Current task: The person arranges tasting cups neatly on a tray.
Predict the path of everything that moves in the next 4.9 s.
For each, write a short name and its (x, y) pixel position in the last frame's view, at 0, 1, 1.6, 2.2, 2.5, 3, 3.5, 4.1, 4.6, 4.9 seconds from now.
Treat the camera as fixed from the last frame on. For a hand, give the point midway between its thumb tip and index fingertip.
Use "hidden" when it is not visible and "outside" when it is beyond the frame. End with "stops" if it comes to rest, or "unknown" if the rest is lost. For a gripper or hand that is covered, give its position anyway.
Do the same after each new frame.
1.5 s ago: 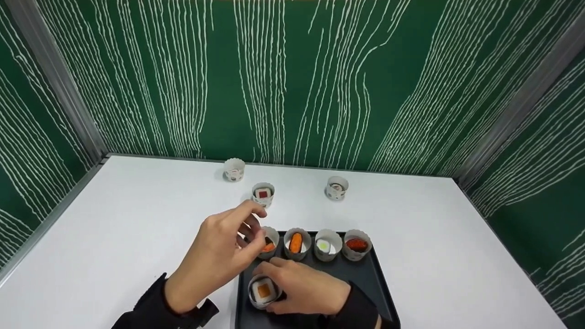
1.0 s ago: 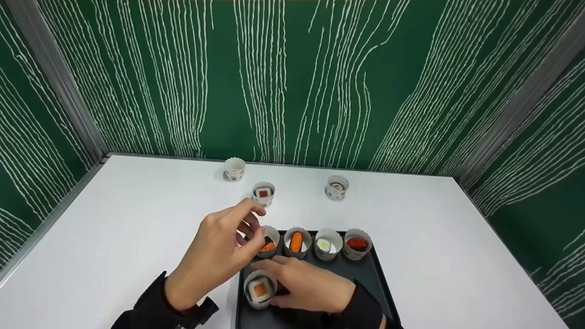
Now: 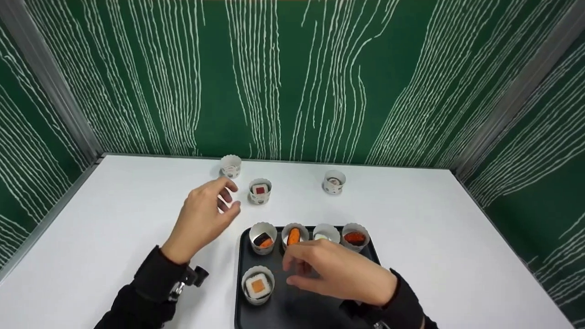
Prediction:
paper cup with small orange-dot sushi: (230, 166) (230, 166) (230, 166) (231, 165) (230, 167) (224, 172) (221, 179) (240, 191) (273, 215) (289, 230)
left hand: (250, 197) (239, 160) (240, 164) (241, 162) (240, 164) (235, 168) (234, 174) (254, 188) (287, 212) (301, 227)
right hand: (299, 277) (328, 265) (326, 264) (324, 263) (325, 262) (327, 259) (330, 252) (332, 244) (332, 236) (329, 235)

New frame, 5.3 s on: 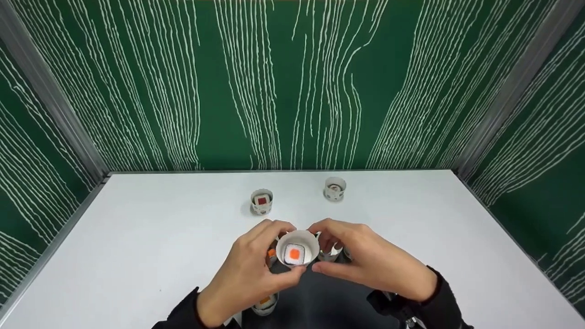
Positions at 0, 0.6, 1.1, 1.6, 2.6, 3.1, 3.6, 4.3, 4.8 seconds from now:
paper cup with small orange-dot sushi: (297, 250) (306, 250) (314, 255) (320, 262) (306, 281) (302, 288) stops
left hand: (312, 249) (311, 251) (307, 260) (311, 267) (283, 238) (278, 234) (277, 233) stops
right hand: (321, 251) (321, 252) (320, 259) (319, 263) (311, 284) (308, 292) (308, 294) (305, 292) (303, 290)

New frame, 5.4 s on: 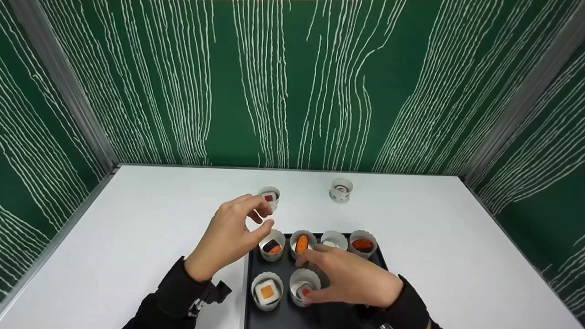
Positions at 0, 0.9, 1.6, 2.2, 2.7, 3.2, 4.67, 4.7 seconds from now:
paper cup with red-centered square sushi: (269, 198) (269, 198) (269, 198) (270, 198) (268, 196) (266, 196) (258, 192) (258, 192)
left hand: (282, 218) (278, 194) (276, 189) (281, 197) (278, 197) (277, 196) (271, 193) (272, 193)
right hand: (312, 282) (328, 276) (328, 270) (329, 269) (329, 269) (329, 268) (333, 261) (334, 261)

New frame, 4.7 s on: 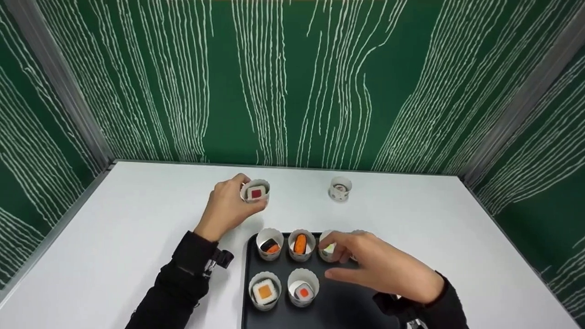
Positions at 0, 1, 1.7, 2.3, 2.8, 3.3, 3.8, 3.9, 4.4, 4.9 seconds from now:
paper cup with red-centered square sushi: (255, 193) (296, 229) (317, 247) (325, 244) (333, 246) (336, 252) (341, 267) (341, 270) (340, 279) (338, 282)
left hand: (269, 192) (313, 233) (331, 248) (326, 246) (326, 246) (326, 246) (318, 236) (317, 235) (314, 231) (311, 228)
right hand: (332, 262) (342, 249) (338, 250) (340, 248) (341, 246) (338, 252) (342, 268) (344, 271) (342, 278) (341, 282)

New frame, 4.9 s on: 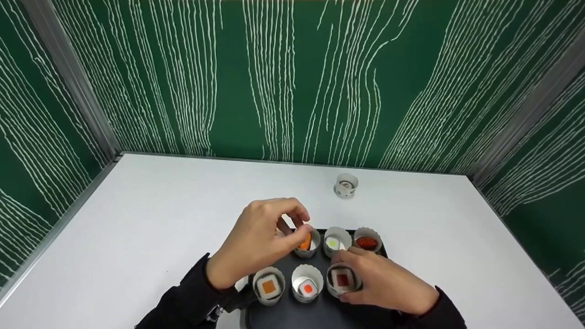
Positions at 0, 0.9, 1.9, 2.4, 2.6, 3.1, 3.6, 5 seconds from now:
paper cup with round pink-centered sushi: (346, 186) (346, 186) (346, 186) (346, 186) (346, 186) (346, 186) (345, 184) (356, 193)
left hand: (319, 225) (318, 225) (320, 226) (332, 237) (333, 240) (339, 250) stops
right hand: (346, 279) (347, 280) (346, 280) (349, 269) (359, 252) (366, 197) (356, 181) (362, 194)

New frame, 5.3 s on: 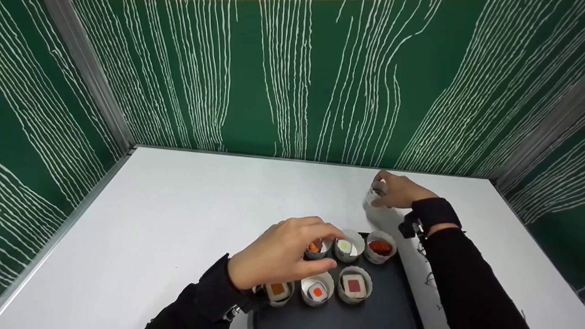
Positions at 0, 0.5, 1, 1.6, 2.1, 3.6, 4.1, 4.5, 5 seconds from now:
paper cup with round pink-centered sushi: (378, 192) (388, 195) (400, 200) (401, 208) (383, 220) (354, 236) stops
left hand: (351, 251) (348, 247) (348, 246) (351, 241) (359, 239) (351, 232) (351, 234) (351, 232) (355, 232)
right hand: (383, 193) (392, 196) (402, 198) (401, 207) (384, 218) (359, 233) (363, 230) (364, 230) (370, 227)

